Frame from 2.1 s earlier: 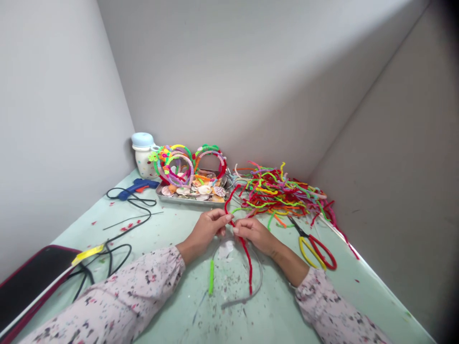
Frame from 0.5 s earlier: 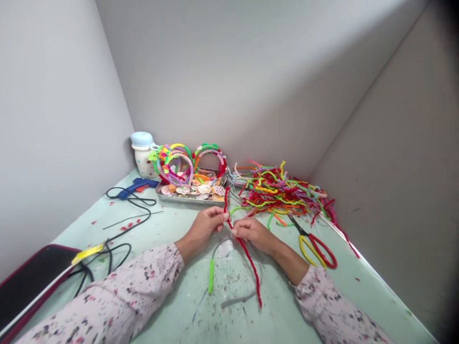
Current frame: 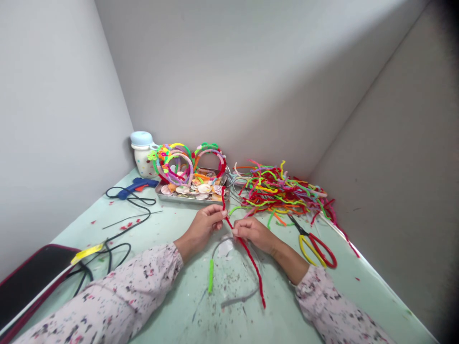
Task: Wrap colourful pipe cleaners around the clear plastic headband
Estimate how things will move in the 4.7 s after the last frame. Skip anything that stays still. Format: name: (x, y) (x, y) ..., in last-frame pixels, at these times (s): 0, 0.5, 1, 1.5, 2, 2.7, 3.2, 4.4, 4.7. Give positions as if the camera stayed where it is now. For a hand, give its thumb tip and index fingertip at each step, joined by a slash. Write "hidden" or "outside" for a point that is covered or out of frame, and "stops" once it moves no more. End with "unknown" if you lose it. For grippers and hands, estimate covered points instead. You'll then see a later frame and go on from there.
red pipe cleaner: (242, 243) (245, 244) (253, 245) stops
left hand: (229, 213)/(225, 213) (230, 214)/(225, 215) (230, 215)/(227, 213) (230, 215)/(224, 214) (226, 210)/(223, 215) (223, 207)/(223, 212) (223, 207)/(223, 211) (222, 206)/(223, 211) (226, 210)/(227, 211)

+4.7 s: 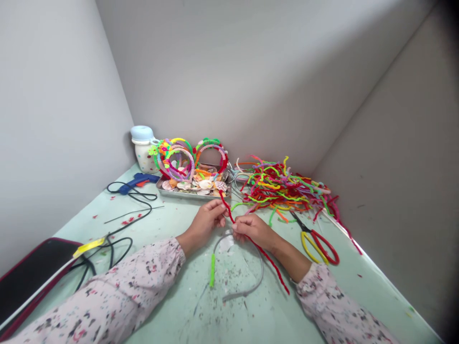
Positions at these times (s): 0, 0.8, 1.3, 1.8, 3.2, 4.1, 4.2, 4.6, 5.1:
left hand: (228, 206)/(229, 207) (230, 208)/(230, 211) (228, 207)/(225, 214) (229, 207)/(225, 213) (227, 208)/(224, 209) (221, 204)/(218, 203) (221, 204)/(218, 203) (223, 202)/(221, 203) (227, 204)/(226, 205)

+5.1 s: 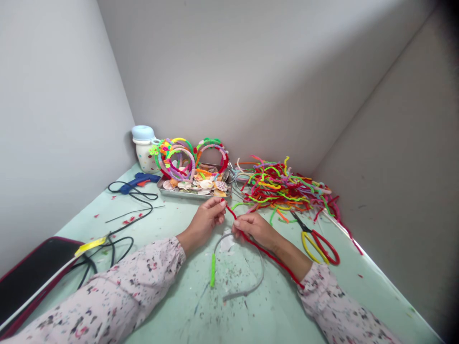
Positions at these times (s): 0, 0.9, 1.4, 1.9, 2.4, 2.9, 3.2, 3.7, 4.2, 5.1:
red pipe cleaner: (260, 247) (260, 246) (260, 245) (260, 244) (265, 239) (266, 244) (285, 233) (277, 203) (260, 191) (274, 191)
left hand: (227, 204)/(226, 204) (225, 206)/(224, 203) (226, 205)/(224, 203) (224, 203)/(225, 204) (224, 204)/(223, 205) (223, 203)/(223, 205) (231, 208)/(231, 210) (236, 217)/(235, 217) (238, 217)/(236, 220) (230, 213)/(230, 212)
right hand: (233, 222)/(233, 234) (233, 223)/(235, 234) (233, 223)/(236, 234) (234, 224)/(237, 235) (245, 212)/(241, 223) (242, 215)/(238, 210) (234, 221)/(233, 209) (240, 213)/(238, 214) (239, 212)/(239, 218) (240, 210)/(239, 213)

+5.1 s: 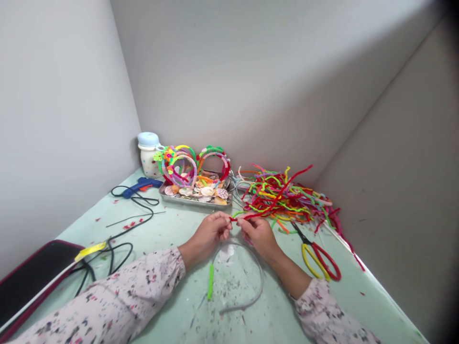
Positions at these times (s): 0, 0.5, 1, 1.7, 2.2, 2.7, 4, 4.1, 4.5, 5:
red pipe cleaner: (275, 202) (274, 194) (262, 193) (258, 193) (266, 199) (274, 241) (267, 204) (267, 204) (267, 204) (264, 200)
left hand: (231, 222)/(230, 221) (239, 224)/(235, 229) (239, 224)/(237, 231) (240, 226)/(238, 230) (234, 220)/(230, 222) (229, 216)/(226, 220) (238, 229)/(236, 231) (238, 230)/(236, 231) (237, 227)/(237, 230) (238, 226)/(236, 230)
right hand: (240, 219)/(239, 222) (240, 222)/(239, 224) (242, 218)/(244, 226) (242, 217)/(245, 225) (243, 216)/(244, 224) (236, 232)/(230, 230) (251, 212)/(247, 219) (251, 212)/(246, 219) (250, 213)/(246, 221) (245, 217)/(244, 224)

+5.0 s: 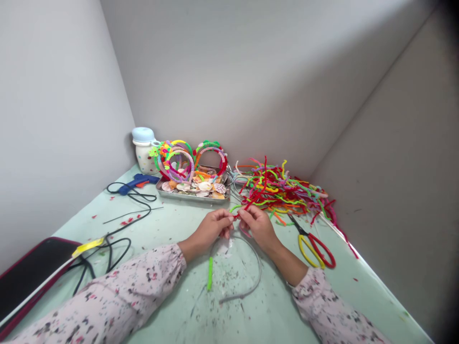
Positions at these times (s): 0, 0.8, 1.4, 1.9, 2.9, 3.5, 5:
red pipe cleaner: (261, 193) (266, 188) (257, 191) (267, 192) (273, 191) (266, 197) (269, 210)
left hand: (235, 219)/(234, 223) (232, 224)/(232, 226) (233, 217)/(231, 221) (237, 219)/(234, 226) (239, 221)/(241, 232) (238, 222)/(235, 229) (248, 247)/(241, 259)
right hand: (242, 210)/(242, 218) (236, 215)/(235, 218) (237, 215)/(238, 221) (242, 210)/(242, 216) (254, 204)/(253, 206) (255, 203)/(254, 206) (285, 175)/(286, 182)

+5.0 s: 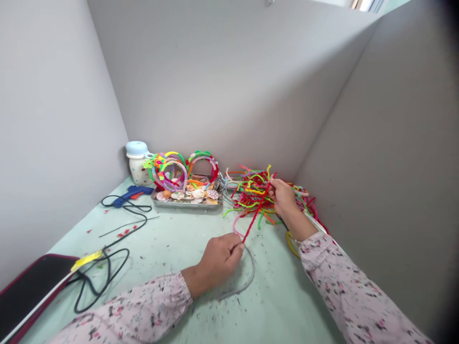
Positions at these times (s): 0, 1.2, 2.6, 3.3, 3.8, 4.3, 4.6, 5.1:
red pipe cleaner: (257, 210) (232, 212) (220, 220) (225, 224) (231, 218) (229, 213) (234, 215) (235, 214)
left hand: (241, 245)/(235, 257) (218, 255)/(212, 274) (228, 223)/(228, 228) (225, 232)/(230, 241) (227, 232)/(232, 243) (223, 233)/(225, 236) (225, 235)/(227, 244) (225, 237)/(228, 244)
right hand: (270, 179)/(271, 185) (244, 168)/(244, 173) (230, 166)/(232, 172) (235, 167)/(237, 172) (249, 163)/(251, 167) (250, 161)/(251, 167) (256, 161)/(258, 165) (260, 160)/(261, 165)

